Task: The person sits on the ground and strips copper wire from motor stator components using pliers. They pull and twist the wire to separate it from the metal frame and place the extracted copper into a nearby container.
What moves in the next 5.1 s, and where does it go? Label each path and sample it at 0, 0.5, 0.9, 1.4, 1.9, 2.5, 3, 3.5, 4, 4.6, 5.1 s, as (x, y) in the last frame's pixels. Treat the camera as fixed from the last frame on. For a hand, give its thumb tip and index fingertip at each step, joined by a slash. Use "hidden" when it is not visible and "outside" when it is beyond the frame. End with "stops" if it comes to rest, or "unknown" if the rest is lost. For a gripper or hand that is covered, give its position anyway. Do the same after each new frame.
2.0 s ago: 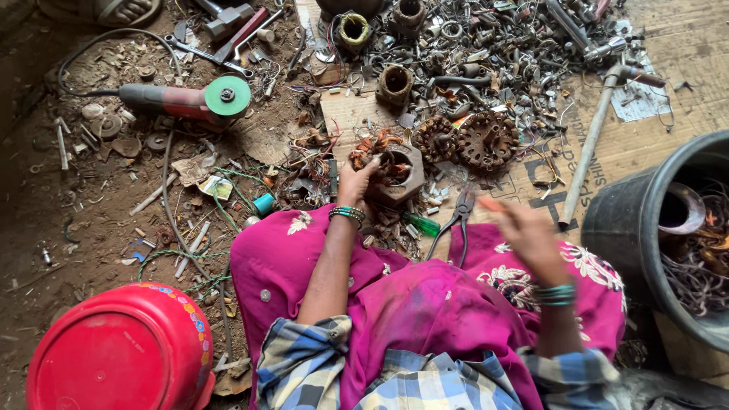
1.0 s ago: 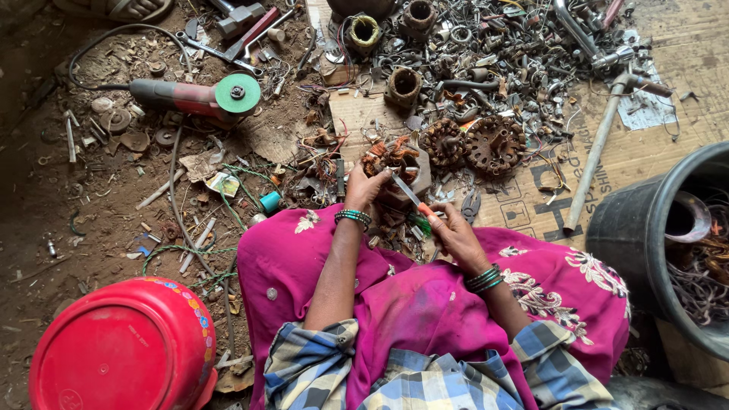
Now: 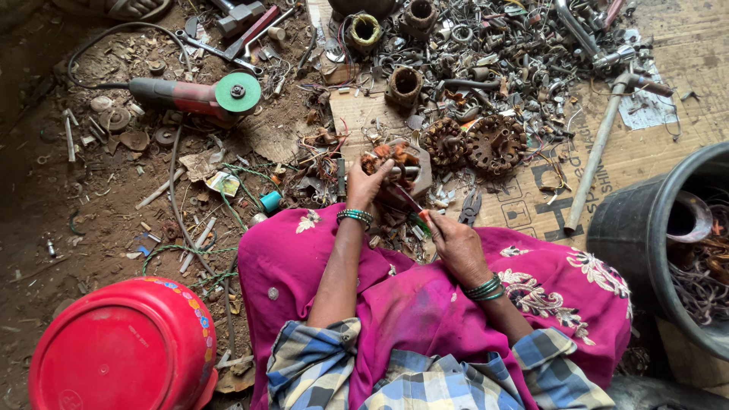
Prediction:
orange-handled knife: (417, 207) (398, 194) (406, 207) (410, 211) (404, 204) (405, 210) (402, 203) (402, 201) (400, 203) (474, 221) (471, 217)
copper-wound stator coil: (390, 159) (392, 160) (394, 157) (395, 158) (392, 158) (392, 161) (389, 157) (390, 153) (381, 149) (381, 138) (420, 166)
left hand: (392, 164)/(374, 157) (400, 169)/(382, 153) (398, 165)/(374, 158) (399, 165)/(364, 150) (393, 165)/(374, 152) (393, 167)/(376, 153) (393, 159)/(365, 142) (391, 157)/(359, 142) (383, 155)/(348, 142) (373, 141)/(374, 136) (417, 175)/(405, 155)
right hand: (426, 221)/(427, 208) (397, 200)/(404, 200) (415, 224)/(417, 220) (423, 227)/(418, 217) (420, 221)/(413, 205) (426, 229)/(414, 213) (423, 219)/(412, 197) (425, 216)/(410, 193) (417, 216)/(408, 200) (466, 209)/(469, 202) (437, 179)/(432, 175)

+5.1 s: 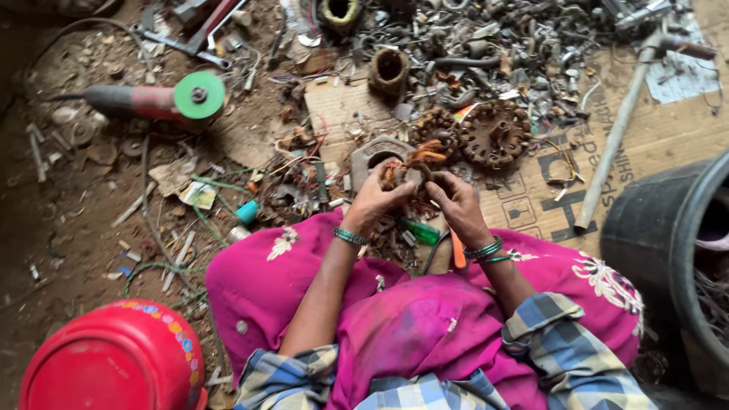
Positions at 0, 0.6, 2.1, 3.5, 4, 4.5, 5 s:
copper-wound stator coil: (412, 173) (420, 183) (445, 174) (436, 179) (426, 184) (424, 184) (428, 191)
left hand: (409, 185)/(398, 160) (399, 180)/(392, 152) (385, 164)/(384, 163) (401, 165)/(391, 141) (426, 187)/(421, 172) (414, 178)/(420, 187) (419, 183)/(426, 187)
right hand: (430, 188)/(426, 182) (448, 180)/(439, 181) (471, 183)/(453, 176) (464, 173)/(441, 176) (442, 193)/(428, 187) (426, 191)/(425, 174) (465, 178)/(425, 190)

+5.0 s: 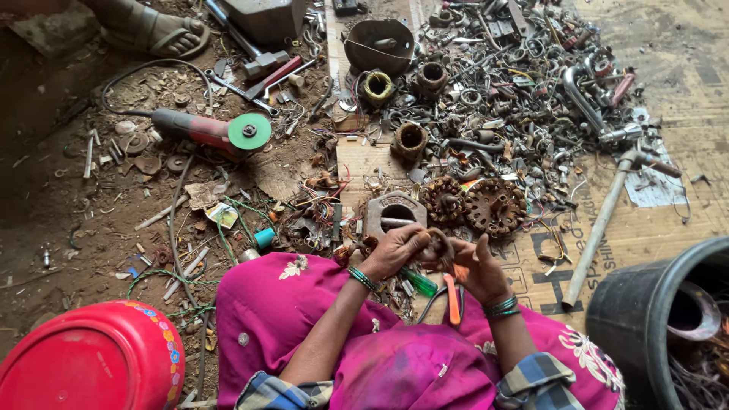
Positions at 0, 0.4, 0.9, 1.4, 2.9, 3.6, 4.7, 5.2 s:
copper-wound stator coil: (434, 245) (430, 244) (423, 242) (438, 233) (413, 243) (412, 243) (420, 234) (410, 229)
left hand: (426, 236)/(431, 241) (424, 229)/(423, 237) (417, 229)/(420, 245) (430, 252)/(433, 217) (421, 233)/(412, 233) (418, 225)/(417, 229) (430, 242)/(425, 235) (417, 228)/(423, 220)
right hand: (469, 237)/(431, 243) (443, 258)/(430, 260) (432, 252)/(432, 244) (463, 240)/(445, 245) (409, 275)/(414, 273) (440, 257)/(415, 251) (426, 259)/(411, 254) (430, 257)/(426, 243)

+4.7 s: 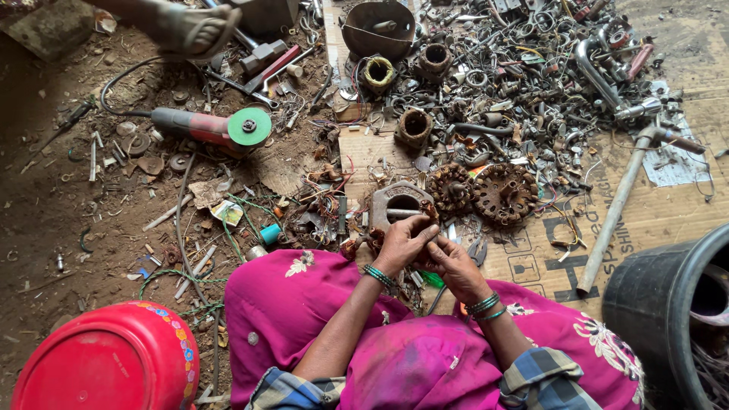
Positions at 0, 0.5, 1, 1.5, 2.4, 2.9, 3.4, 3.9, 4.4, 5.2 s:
copper-wound stator coil: (426, 220) (415, 215) (455, 230) (464, 229) (466, 236) (465, 247) (462, 251) (463, 256) (459, 251) (457, 238)
left hand: (436, 228)/(431, 221) (423, 214)/(429, 206) (449, 242)/(442, 221) (451, 244)/(447, 231) (447, 260)/(441, 218) (442, 245)/(445, 241) (442, 247)/(448, 244) (446, 260)/(445, 253) (441, 246)/(442, 247) (429, 228)/(435, 220)
right hand: (432, 244)/(418, 240) (437, 243)/(432, 229) (456, 232)/(459, 220) (471, 228)/(474, 218) (480, 218)/(489, 239) (479, 219)/(477, 234) (476, 225)/(473, 238) (471, 227)/(468, 238) (470, 226)/(471, 235) (482, 220)/(482, 207)

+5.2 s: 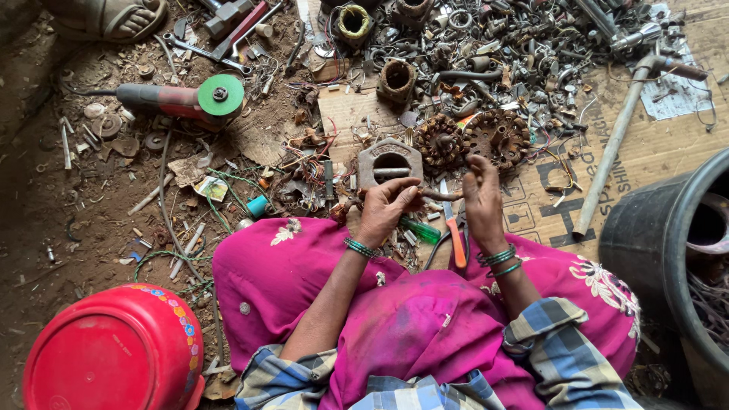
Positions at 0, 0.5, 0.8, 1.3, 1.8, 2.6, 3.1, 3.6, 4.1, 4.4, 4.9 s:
copper-wound stator coil: (442, 196) (424, 200) (422, 196) (425, 201) (425, 204) (425, 202) (426, 203) (427, 195) (419, 201) stops
left hand: (413, 189)/(420, 181) (410, 186)/(420, 184) (420, 192)/(417, 170) (425, 207)/(414, 198) (422, 204)/(418, 201) (412, 205)/(420, 190) (410, 206)/(417, 195) (414, 197)/(426, 180) (422, 191)/(421, 180) (421, 191)/(417, 179) (417, 189)/(415, 185)
right hand: (465, 175)/(467, 162) (443, 194)/(426, 202) (433, 198)/(427, 197) (437, 197)/(433, 210) (432, 204)/(425, 215) (439, 194)/(436, 212) (438, 197)/(437, 214) (439, 192)/(434, 209) (438, 195)/(418, 202) (423, 204)/(410, 202) (427, 204)/(412, 201)

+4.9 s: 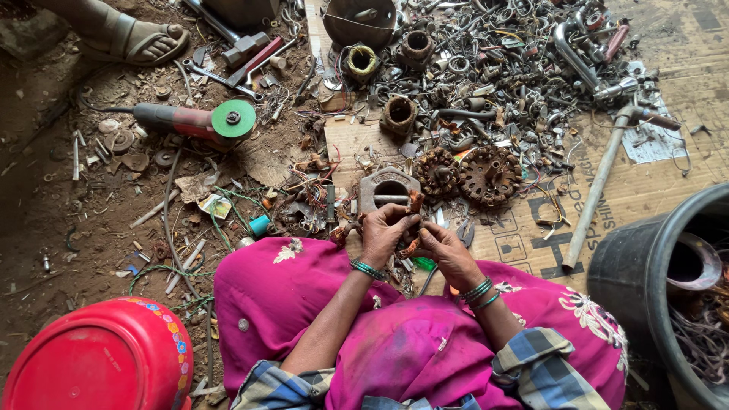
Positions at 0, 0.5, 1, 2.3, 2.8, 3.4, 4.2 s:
left hand: (415, 216)/(413, 212) (419, 219)/(413, 215) (423, 219)/(419, 217) (417, 219)/(415, 226) (419, 219)/(412, 211) (419, 221)/(414, 224) (435, 233)/(426, 239)
right hand: (424, 231)/(410, 227) (427, 229)/(414, 235) (435, 225)/(425, 233) (429, 226)/(415, 236) (428, 229)/(421, 224) (433, 224)/(425, 224) (432, 219)/(433, 222)

